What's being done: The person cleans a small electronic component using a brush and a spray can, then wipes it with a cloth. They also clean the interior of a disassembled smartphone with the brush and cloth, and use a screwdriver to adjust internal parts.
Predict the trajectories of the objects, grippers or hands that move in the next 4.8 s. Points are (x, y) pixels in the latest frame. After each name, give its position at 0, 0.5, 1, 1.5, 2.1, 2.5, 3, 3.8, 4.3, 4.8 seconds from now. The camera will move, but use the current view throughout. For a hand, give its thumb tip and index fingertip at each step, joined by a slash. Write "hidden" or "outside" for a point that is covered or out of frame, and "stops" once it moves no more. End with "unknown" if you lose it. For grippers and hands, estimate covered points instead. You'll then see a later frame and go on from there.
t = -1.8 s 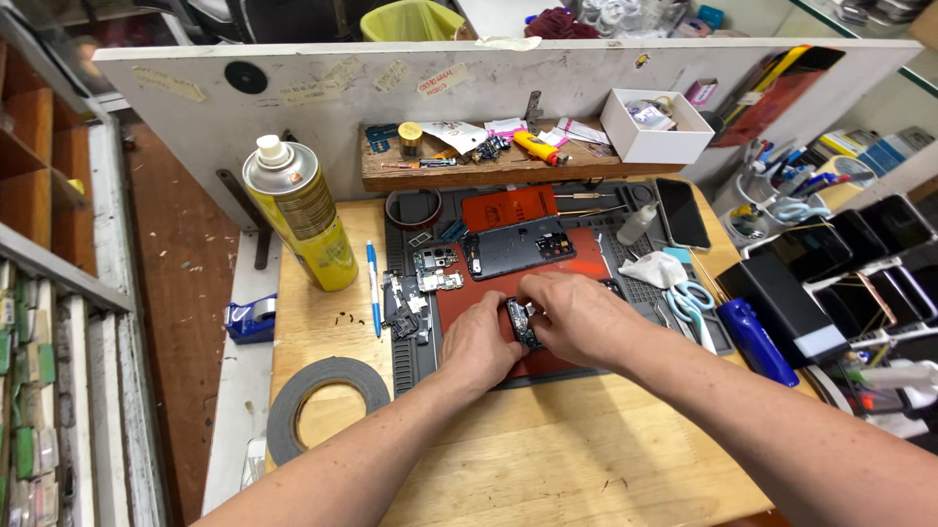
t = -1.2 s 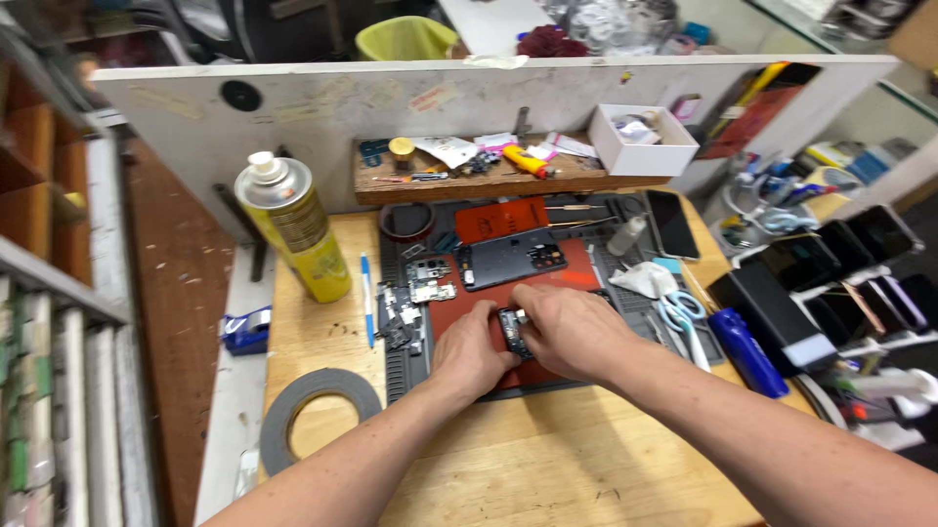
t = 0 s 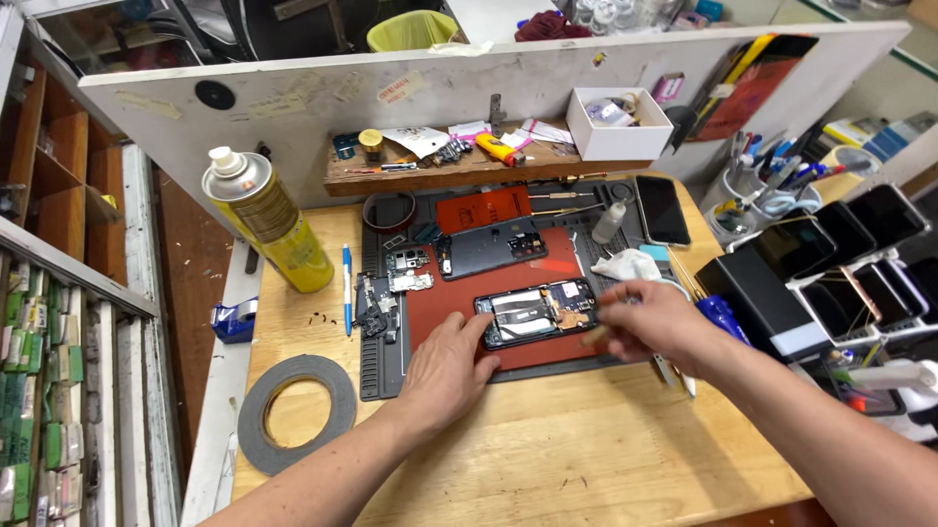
opened smartphone chassis: (535, 312) (548, 311) (566, 309) (575, 304) (499, 315) stops
gold precision screwdriver: (598, 334) (594, 359) (589, 363) (593, 369) (618, 386) (638, 358) (618, 340) stops
small white cloth: (627, 266) (627, 266) (627, 266) (627, 266) (614, 259) (651, 272) (584, 281) (221, 168) (220, 169) (237, 146)
left hand: (494, 360)/(483, 318) (496, 352)/(490, 331) (528, 323)/(520, 309) (538, 321)/(529, 311) (548, 337)/(537, 325) (630, 392)/(614, 385) (584, 277)/(595, 290) (278, 201)/(205, 170) (274, 201)/(206, 168) (270, 213)/(191, 188)
right hand: (600, 312)/(596, 307) (597, 343)/(593, 349) (588, 344)/(609, 350) (594, 346)/(626, 330) (635, 255)/(642, 253) (683, 267)/(679, 272) (596, 278)/(592, 281) (211, 163)/(202, 148) (210, 154)/(214, 156) (238, 144)/(227, 125)

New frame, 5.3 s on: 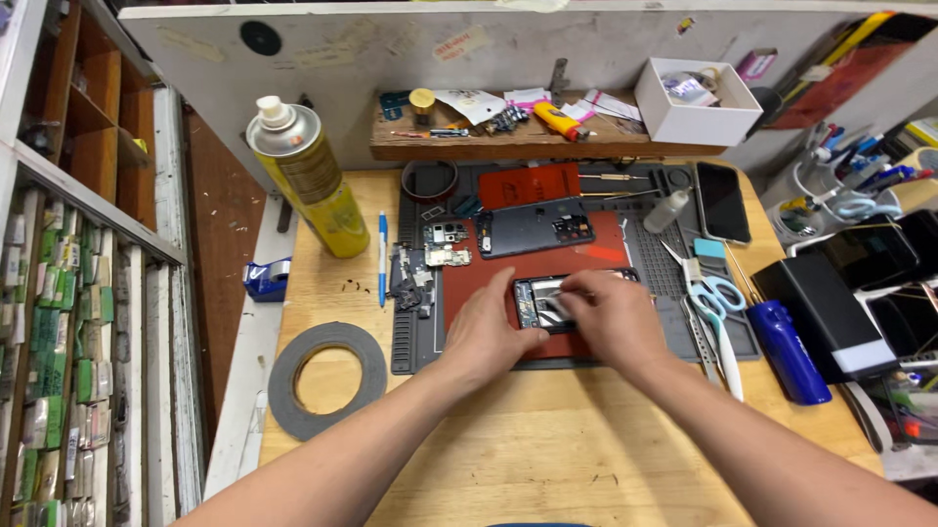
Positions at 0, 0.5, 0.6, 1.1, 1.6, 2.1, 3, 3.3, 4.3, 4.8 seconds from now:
opened smartphone chassis: (554, 302) (560, 302) (571, 301) (560, 304) (571, 299) (568, 302) (591, 299) (601, 299) (562, 330) (565, 325)
small white cloth: (563, 302) (559, 302) (592, 293) (582, 295) (613, 294) (654, 283) (724, 265) (733, 262) stops
left hand: (546, 335)/(507, 265) (547, 337)/(516, 275) (548, 336)/(519, 274) (539, 310)/(511, 278) (542, 308)/(513, 277) (545, 311)/(516, 278) (546, 321)/(525, 271) (564, 341)/(560, 273) (562, 344)/(529, 313) (544, 324)/(540, 308)
right hand: (560, 296)/(563, 284) (565, 302)/(570, 301) (595, 289)/(598, 288) (579, 298)/(582, 294) (615, 284)/(617, 280) (593, 287)/(596, 283) (763, 262)/(763, 246) (748, 265)/(747, 264) (588, 322)/(578, 316) (588, 315)/(582, 313)

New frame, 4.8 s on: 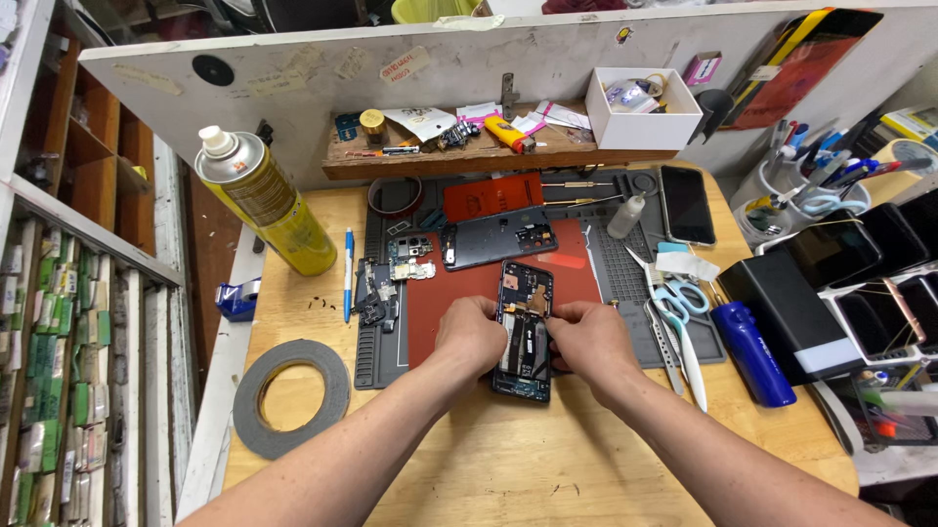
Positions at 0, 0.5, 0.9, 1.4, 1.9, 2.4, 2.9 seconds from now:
left hand: (502, 331)/(501, 315) (498, 314)/(499, 304) (497, 308)/(498, 307) (478, 317)/(474, 303) (373, 322)/(363, 302) (372, 322)/(362, 297) (486, 318)/(498, 317)
right hand: (548, 320)/(544, 319) (559, 296)/(558, 300) (559, 294)/(558, 304) (561, 297)/(560, 301) (555, 297)/(558, 300) stops

